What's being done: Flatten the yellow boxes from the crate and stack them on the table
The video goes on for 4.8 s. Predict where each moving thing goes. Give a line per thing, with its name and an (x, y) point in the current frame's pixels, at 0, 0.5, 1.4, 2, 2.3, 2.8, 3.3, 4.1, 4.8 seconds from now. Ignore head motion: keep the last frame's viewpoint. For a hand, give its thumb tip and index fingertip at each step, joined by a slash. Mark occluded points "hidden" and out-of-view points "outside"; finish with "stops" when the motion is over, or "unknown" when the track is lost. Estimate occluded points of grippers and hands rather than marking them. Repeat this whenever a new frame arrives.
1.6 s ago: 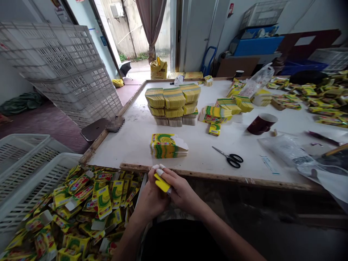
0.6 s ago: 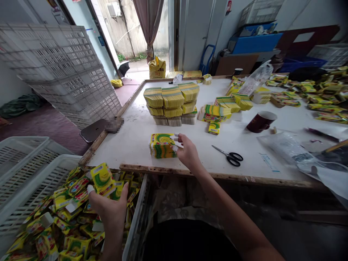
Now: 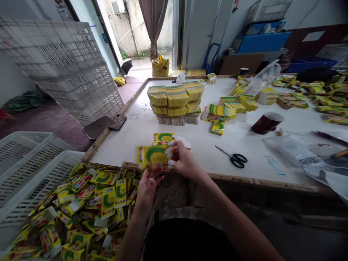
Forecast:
yellow and green carton: (154, 156) (145, 175) (154, 175) (169, 184) (168, 186) (167, 183) (164, 182) (120, 187) (120, 187)
yellow and green carton: (169, 138) (169, 138) (169, 138) (169, 138) (169, 138) (169, 138) (169, 138) (166, 137) (150, 175)
left hand: (150, 175)/(155, 164) (141, 172)/(148, 162) (127, 173)/(141, 162) (172, 192)/(166, 171) (169, 194)/(166, 173) (167, 189)/(162, 169) (166, 191)/(162, 173) (148, 182)/(139, 171) (141, 172)/(149, 160)
right hand: (169, 162)/(168, 149) (160, 192)/(160, 169) (172, 176)/(167, 178) (171, 177)/(163, 174) (171, 175)/(162, 176) (171, 183)/(162, 166) (170, 190)/(165, 182) (176, 144)/(172, 136) (165, 188)/(166, 172)

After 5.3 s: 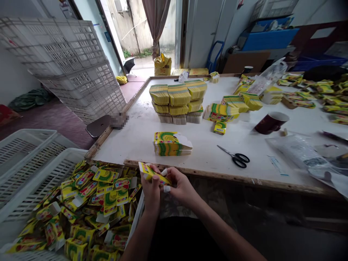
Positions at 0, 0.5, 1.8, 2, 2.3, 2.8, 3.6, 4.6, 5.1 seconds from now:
yellow and green carton: (154, 175) (159, 178) (164, 182) (166, 181) (132, 171) (109, 184) stops
yellow and green carton: (171, 138) (171, 138) (171, 138) (171, 138) (171, 138) (166, 134) (151, 176) (163, 175) (175, 186)
left hand: (154, 173)/(157, 168) (154, 190)/(150, 160) (166, 189)/(160, 173) (167, 189)/(162, 171) (144, 176)/(122, 167) (154, 179)/(143, 167) (143, 173)/(152, 161) (145, 184)/(143, 158) (174, 196)/(171, 173)
right hand: (160, 189)/(163, 177) (170, 181)/(162, 183) (172, 185)/(163, 177) (172, 188)/(167, 181) (168, 165)/(172, 147) (177, 142)/(174, 133) (163, 185)/(167, 171) (172, 179)/(164, 181) (169, 177)/(164, 166)

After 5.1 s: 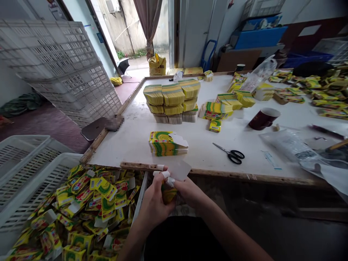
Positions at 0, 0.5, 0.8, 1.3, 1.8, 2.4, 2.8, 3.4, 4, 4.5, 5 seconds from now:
yellow and green carton: (170, 186) (161, 180) (157, 183) (157, 185) (113, 184) (91, 205) stops
yellow and green carton: (166, 137) (166, 137) (166, 137) (166, 137) (166, 137) (161, 133) (141, 175) (140, 178) (151, 174) (159, 183) (169, 184)
left hand: (171, 196)/(167, 173) (163, 188)/(156, 169) (161, 191)/(154, 172) (160, 195)/(155, 172) (113, 188)/(114, 175) (133, 178)/(139, 173) (147, 171)/(149, 162) (131, 173)/(147, 167) (147, 177)/(145, 173) (158, 197)/(145, 162) (174, 191)/(165, 172)
right hand: (164, 177)/(160, 167) (167, 181)/(157, 164) (165, 187)/(157, 177) (170, 187)/(160, 187) (161, 167)/(163, 148) (172, 142)/(170, 131) (161, 179)/(159, 166) (154, 201)/(153, 178) (159, 182)/(165, 181) (170, 184)/(167, 190) (171, 175)/(167, 168)

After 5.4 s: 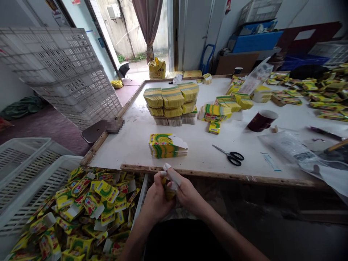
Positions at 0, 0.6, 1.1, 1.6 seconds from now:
yellow and green carton: (168, 185) (162, 183) (114, 179) (75, 195)
left hand: (172, 194)/(168, 175) (164, 193)/(159, 175) (126, 184)/(128, 173) (146, 176)/(149, 172)
right hand: (165, 187)/(160, 171) (171, 187)/(164, 182) (167, 169)/(168, 150) (173, 145)/(169, 135)

